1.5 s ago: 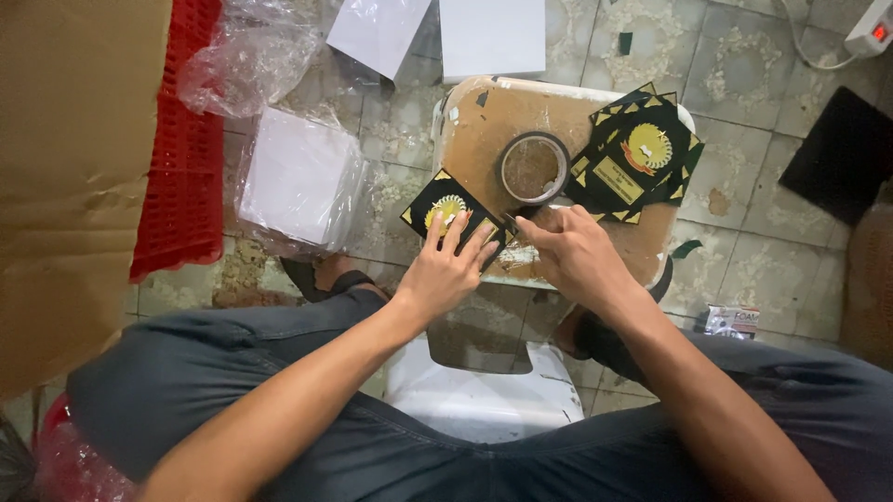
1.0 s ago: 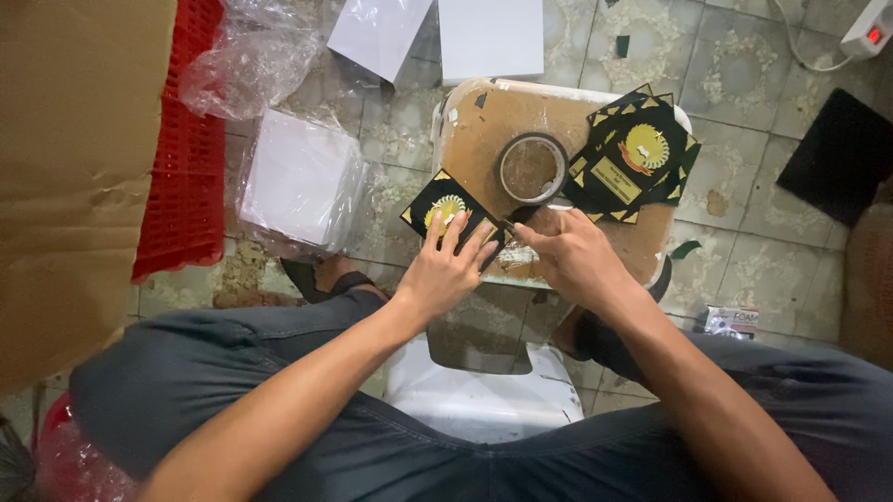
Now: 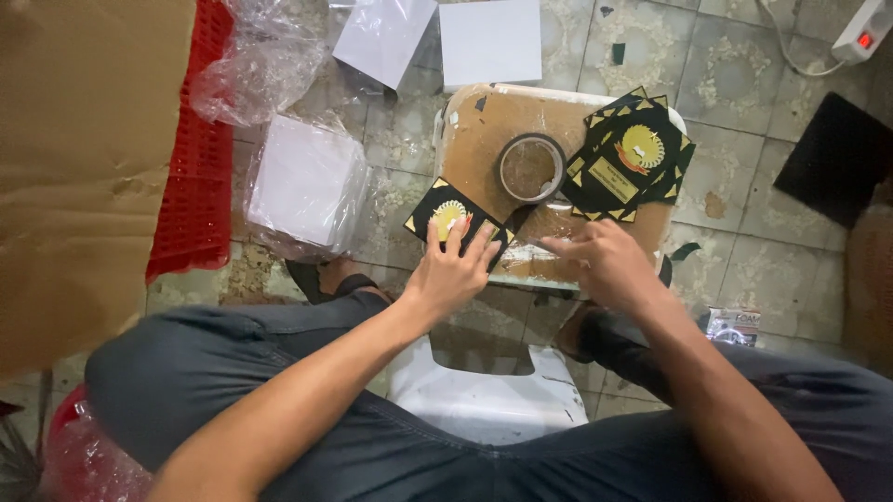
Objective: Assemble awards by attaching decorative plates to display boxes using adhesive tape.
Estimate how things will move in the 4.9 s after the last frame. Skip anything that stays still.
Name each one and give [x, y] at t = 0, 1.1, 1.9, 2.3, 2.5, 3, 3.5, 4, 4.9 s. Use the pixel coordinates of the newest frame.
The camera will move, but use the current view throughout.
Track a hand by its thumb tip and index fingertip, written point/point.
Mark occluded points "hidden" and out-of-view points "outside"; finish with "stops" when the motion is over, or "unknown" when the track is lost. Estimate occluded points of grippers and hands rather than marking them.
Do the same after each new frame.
black and gold award plate: [458, 223] [482, 212] [503, 215] [504, 215] [504, 215] [508, 215] [509, 216] [508, 227] [488, 207]
roll of green foam tape: [530, 167] [576, 217] [549, 266] [548, 266] [550, 266] [551, 266] [551, 266] [551, 264] [581, 248]
thin metal cutter blade: [530, 241] [566, 250] hidden hidden hidden hidden hidden hidden hidden
left hand: [478, 260]/[494, 245] [459, 205]/[477, 174] [498, 194]/[514, 186] [501, 195]/[516, 186] [502, 196]/[517, 186] [505, 201]/[521, 192] [508, 203]/[524, 196] [520, 224]/[533, 202] [487, 171]/[486, 159]
right hand: [559, 256]/[558, 262] [593, 194]/[578, 181] [544, 220]/[539, 209] [546, 216]/[540, 204] [546, 217]/[541, 206] [549, 215]/[543, 209] [548, 213]/[541, 208] [539, 214]/[536, 208] [557, 225]/[584, 193]

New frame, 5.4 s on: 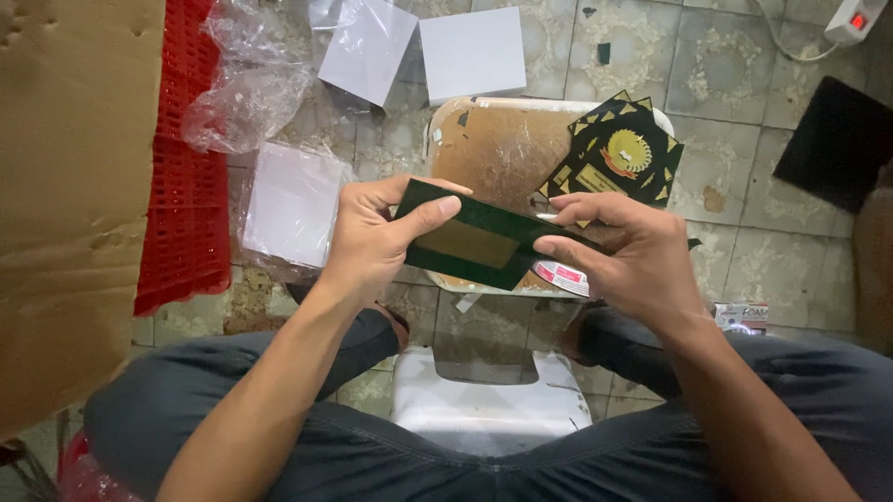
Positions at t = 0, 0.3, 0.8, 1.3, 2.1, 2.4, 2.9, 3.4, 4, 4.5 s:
black and gold award plate: [467, 237] [467, 238] [471, 290] [505, 211] [485, 220] [490, 183] stops
roll of green foam tape: [569, 272] [567, 275] [566, 353] [580, 349] [448, 289] [479, 272] [456, 258] stops
thin metal cutter blade: hidden hidden hidden hidden [562, 268] [585, 263] [514, 206] [487, 213] [491, 217] [497, 224]
left hand: [459, 203]/[459, 191] [464, 208]/[465, 194] [479, 253]/[489, 251] [491, 231]/[502, 221] [484, 212]/[476, 200] [483, 181]/[476, 169] [468, 195]/[441, 169] [464, 205]/[433, 171] [469, 211]/[437, 169] [470, 212]/[437, 169]
right hand: [543, 243]/[558, 223] [537, 256]/[532, 226] [505, 301]/[541, 317] [530, 256]/[523, 261] [562, 283]/[575, 268] [589, 272]/[585, 271] [539, 250]/[520, 240] [527, 253]/[509, 242] [530, 257]/[508, 246] [533, 267]/[513, 251]

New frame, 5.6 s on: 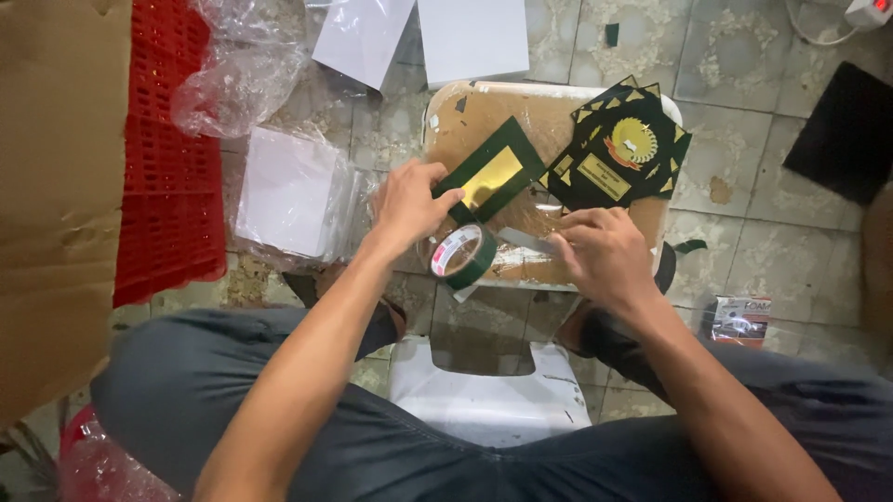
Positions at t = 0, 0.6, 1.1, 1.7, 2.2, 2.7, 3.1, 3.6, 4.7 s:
black and gold award plate: [490, 174] [452, 142] [480, 170] [488, 199] [504, 208] [508, 210] [509, 211] [504, 215] [503, 225]
roll of green foam tape: [463, 255] [486, 265] [568, 248] [560, 268] [545, 279] [544, 278] [543, 278] [541, 277] [536, 292]
thin metal cutter blade: [527, 241] [508, 244] [508, 244] hidden hidden hidden hidden hidden hidden
left hand: [460, 195]/[445, 191] [429, 169]/[431, 160] [461, 209]/[446, 161] [462, 228]/[476, 167] [465, 232]/[504, 179] [468, 233]/[507, 180] [473, 233]/[511, 179] [495, 211]/[505, 193] [501, 217]/[514, 187]
right hand: [553, 238]/[550, 238] [498, 253]/[500, 217] [561, 211]/[551, 201] [553, 239]/[546, 225] [532, 231]/[526, 221] [530, 225]/[525, 217] [532, 225]/[525, 216] [525, 228]/[521, 222] [496, 249]/[505, 235]

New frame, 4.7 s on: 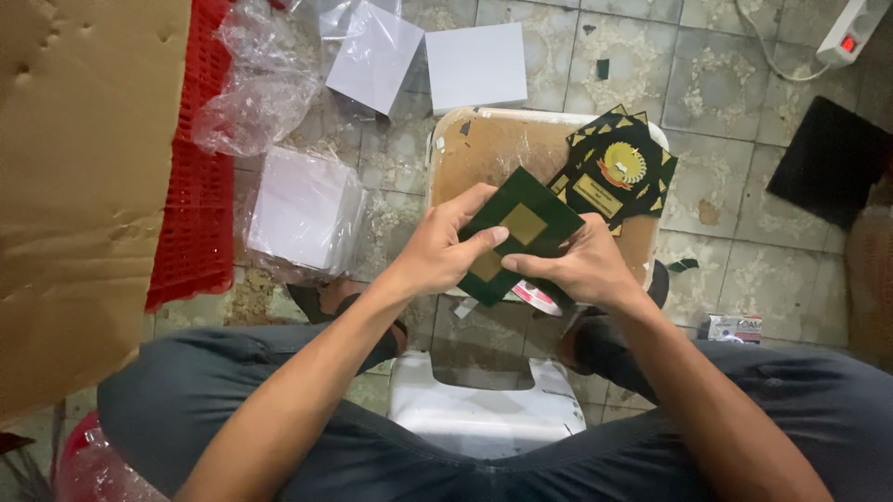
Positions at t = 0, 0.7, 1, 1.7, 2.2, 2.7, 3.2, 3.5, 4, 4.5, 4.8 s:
black and gold award plate: [508, 238] [499, 250] [537, 209] [483, 213] [504, 242] [506, 248] [506, 248] [507, 248] [504, 246] [500, 238] [498, 236]
roll of green foam tape: [541, 294] [543, 311] [546, 294] [441, 261] [455, 282] [457, 287] [458, 287] [460, 286] [456, 287] [452, 279] [453, 278]
thin metal cutter blade: hidden hidden hidden [543, 269] [538, 251] [502, 261] [500, 266] stops
left hand: [506, 232]/[519, 204] [503, 242]/[516, 213] [492, 203]/[499, 199] [472, 179]/[467, 198] [491, 201]/[491, 225] [498, 208]/[496, 233] [498, 207]/[496, 234] [498, 208]/[495, 234] [492, 203]/[493, 230] [485, 196]/[489, 222] [482, 193]/[486, 218]
right hand: [501, 261]/[510, 248] [514, 267]/[520, 276] [540, 226]/[541, 240] [552, 281]/[553, 269] [591, 268]/[574, 249] [551, 281]/[530, 266] [551, 286]/[527, 272] [553, 292]/[528, 276] [556, 295]/[532, 279] stops

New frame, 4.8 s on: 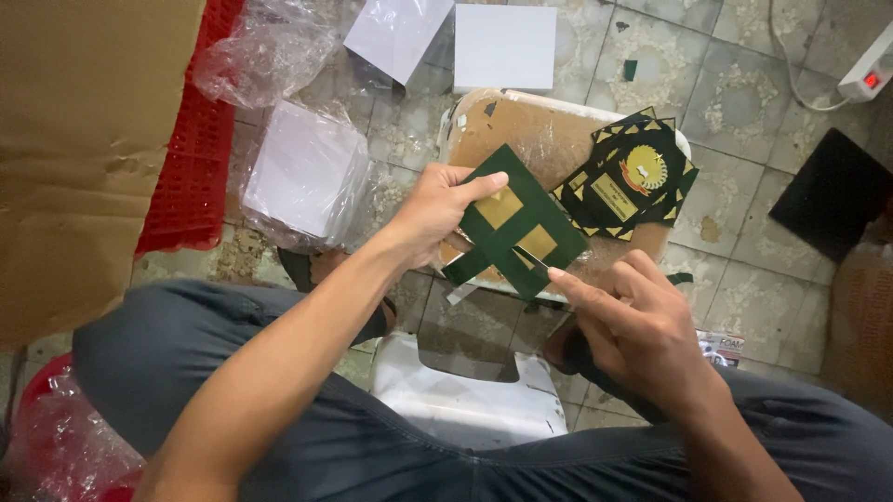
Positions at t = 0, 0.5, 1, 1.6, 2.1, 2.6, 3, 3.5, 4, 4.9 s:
black and gold award plate: [516, 223] [506, 156] [527, 169] [497, 141] [533, 163] [598, 309] [604, 257] [647, 186] stops
roll of green foam tape: [465, 261] [477, 223] [521, 234] [544, 261] [544, 241] stops
thin metal cutter blade: [533, 258] [602, 219] [576, 225] [544, 231] stops
white cardboard box lid: [505, 47] [505, 47] [505, 47] [505, 47] [505, 47] [505, 47] [505, 47] [505, 47] [510, 36] [536, 32]
left hand: [507, 176]/[506, 202] [484, 143]/[481, 142] [505, 169]/[499, 157] [474, 158]/[470, 156] [513, 176]/[519, 174] [566, 284]/[595, 304] [537, 222]/[577, 202] [426, 154]/[425, 150] [483, 91]/[481, 33] [483, 140]/[575, 4]
right hand: [576, 293]/[554, 274] [634, 237]/[624, 216] [535, 256]/[530, 234] [555, 266]/[554, 277] [565, 259]/[570, 245] [611, 297]/[605, 284] [633, 250]/[630, 248] [699, 180]/[702, 176] [703, 178]/[718, 156] [638, 179]/[618, 162]

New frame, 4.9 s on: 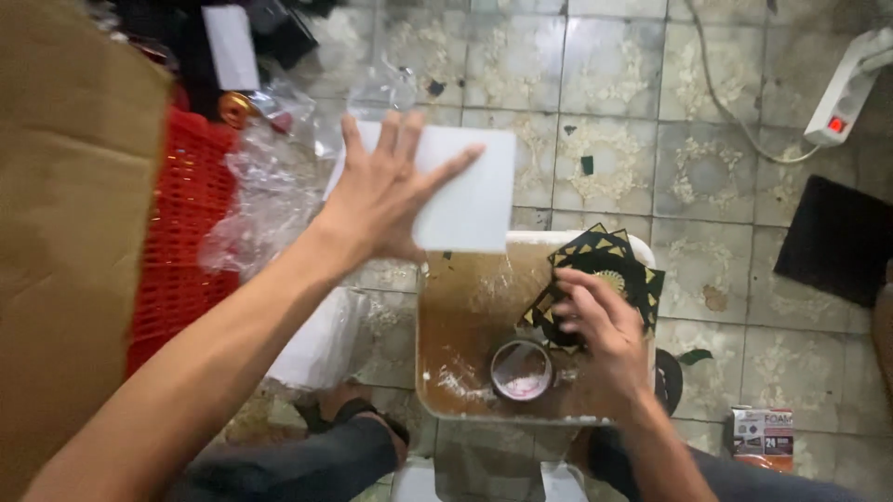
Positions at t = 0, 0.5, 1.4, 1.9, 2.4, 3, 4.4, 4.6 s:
white cardboard box lid: [440, 188] outside [373, 326] [444, 362] outside stops
black hinged display box with red lining: hidden [524, 442] [669, 429] [638, 439] [437, 476] [463, 414] [609, 421] [600, 411]
left hand: [427, 272]/[477, 146] outside/[500, 431] [419, 340]/[349, 238] [484, 341]/[422, 280] [353, 422]/[447, 376] [374, 371]/[460, 325] [525, 459]/[596, 483] [532, 463]/[576, 485]
right hand: [578, 294]/[560, 271] [540, 420]/[502, 396] [756, 477]/[723, 418] [681, 479]/[700, 442] outside outside [856, 353]/[808, 317] [829, 360]/[786, 295]

